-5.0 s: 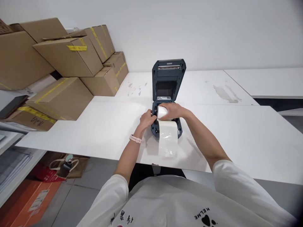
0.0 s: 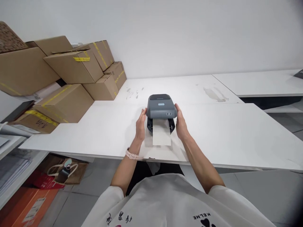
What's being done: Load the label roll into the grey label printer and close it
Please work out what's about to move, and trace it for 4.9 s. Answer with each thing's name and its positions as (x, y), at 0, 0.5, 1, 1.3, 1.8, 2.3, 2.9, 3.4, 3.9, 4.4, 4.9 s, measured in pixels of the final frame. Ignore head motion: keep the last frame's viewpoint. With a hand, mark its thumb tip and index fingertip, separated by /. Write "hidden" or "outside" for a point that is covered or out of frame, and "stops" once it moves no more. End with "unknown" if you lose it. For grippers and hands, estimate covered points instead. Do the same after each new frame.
white label roll: (159, 112) (159, 112) (158, 112) (168, 108) (186, 112) (179, 103) (160, 111) stops
grey label printer: (161, 111) (160, 101) (160, 100) (160, 100) (160, 100) (160, 100) (160, 100) (160, 100) (160, 103) (161, 115) (161, 115)
left hand: (144, 113)/(146, 107) (151, 116)/(150, 112) (151, 116)/(150, 113) (151, 115)/(150, 112) (150, 116)/(150, 113) (151, 116)/(150, 112) (151, 116)/(150, 113) (151, 116)/(150, 113) (145, 108)/(149, 112) (153, 115)/(150, 111) (154, 132)/(151, 140)
right hand: (178, 110)/(176, 102) (164, 80)/(171, 73) (157, 116)/(154, 108) (168, 115)/(162, 102) (181, 118)/(185, 107) (170, 111)/(170, 100) (162, 117)/(159, 107) (160, 98)/(159, 94) (178, 70)/(167, 78) (164, 116)/(167, 109) (164, 116)/(169, 108)

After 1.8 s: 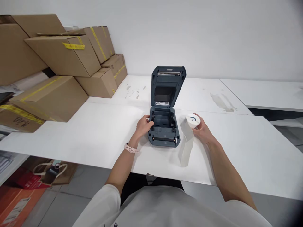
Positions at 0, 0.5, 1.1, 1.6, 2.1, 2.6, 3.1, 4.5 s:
white label roll: (192, 122) (189, 114) (163, 118) stops
grey label printer: (166, 107) (166, 107) (166, 107) (166, 107) (166, 111) (165, 124) (165, 124) (165, 112)
left hand: (151, 123)/(152, 119) (152, 123)/(151, 118) (153, 123)/(152, 119) (153, 123)/(152, 119) (147, 114)/(150, 117) (157, 126)/(153, 117) (157, 147)/(152, 156) (150, 117)/(149, 111)
right hand: (187, 128)/(191, 116) (177, 124)/(178, 108) (165, 126)/(163, 114) (167, 106)/(166, 100) (196, 75)/(179, 82) (170, 129)/(172, 118) (170, 129)/(174, 117) (189, 104)/(187, 93)

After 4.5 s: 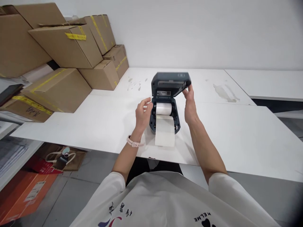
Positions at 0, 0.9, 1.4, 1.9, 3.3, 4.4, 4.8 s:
white label roll: (164, 109) (166, 106) (199, 116) (189, 104) (163, 110) stops
grey label printer: (166, 101) (166, 95) (166, 95) (166, 95) (166, 95) (165, 114) (164, 113)
left hand: (151, 105)/(151, 100) (153, 113)/(154, 109) (154, 113)/(153, 109) (153, 113)/(155, 110) (154, 113)/(154, 109) (152, 124)/(148, 122) (165, 139)/(157, 146)
right hand: (189, 91)/(187, 81) (165, 113)/(162, 100) (191, 121)/(199, 109) (181, 113)/(183, 99) (189, 48)/(180, 51) (169, 116)/(176, 105) (168, 116)/(181, 102)

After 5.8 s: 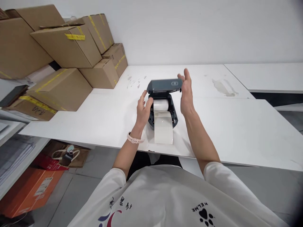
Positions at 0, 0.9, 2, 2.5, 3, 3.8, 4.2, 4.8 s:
grey label printer: (163, 101) (162, 92) (162, 92) (162, 92) (162, 92) (162, 101) (162, 109) (162, 108)
left hand: (151, 99)/(147, 91) (151, 110)/(150, 107) (151, 110)/(151, 107) (151, 109)/(150, 106) (151, 109)/(150, 105) (149, 103)/(149, 105) (158, 110)/(155, 106) (152, 115)/(150, 113)
right hand: (183, 83)/(185, 67) (159, 111)/(153, 100) unknown

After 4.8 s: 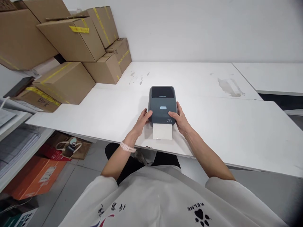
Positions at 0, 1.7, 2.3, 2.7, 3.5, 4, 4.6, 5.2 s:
grey label printer: (162, 105) (164, 105) (164, 105) (163, 106) (162, 106) (162, 104) (164, 90) (164, 86)
right hand: (168, 111)/(177, 101) (169, 111)/(179, 105) (168, 111)/(179, 104) (167, 108)/(179, 96) (167, 109)/(176, 94) (167, 116)/(181, 101) (182, 68)/(188, 54) (157, 109)/(155, 94)

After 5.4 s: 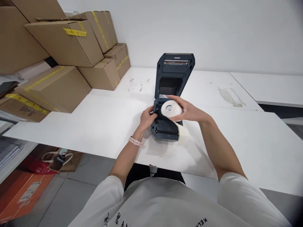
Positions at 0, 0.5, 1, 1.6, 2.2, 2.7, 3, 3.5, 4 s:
white label roll: (171, 110) (197, 117) (182, 103) (165, 113) (166, 115) (166, 115) hidden hidden hidden
grey label printer: (169, 97) (169, 97) (169, 97) (169, 97) (170, 98) (170, 113) (168, 116) stops
left hand: (156, 116)/(157, 106) (156, 116)/(157, 106) (156, 116)/(157, 105) (156, 116)/(157, 106) (155, 117)/(157, 105) (149, 111)/(150, 108) unknown
right hand: (170, 119)/(167, 97) (192, 123)/(196, 108) (174, 113)/(176, 97) (163, 116)/(162, 107) (199, 47)/(191, 47) (190, 106)/(180, 105) (176, 127)/(185, 113) (175, 127)/(185, 114) (174, 125)/(185, 110)

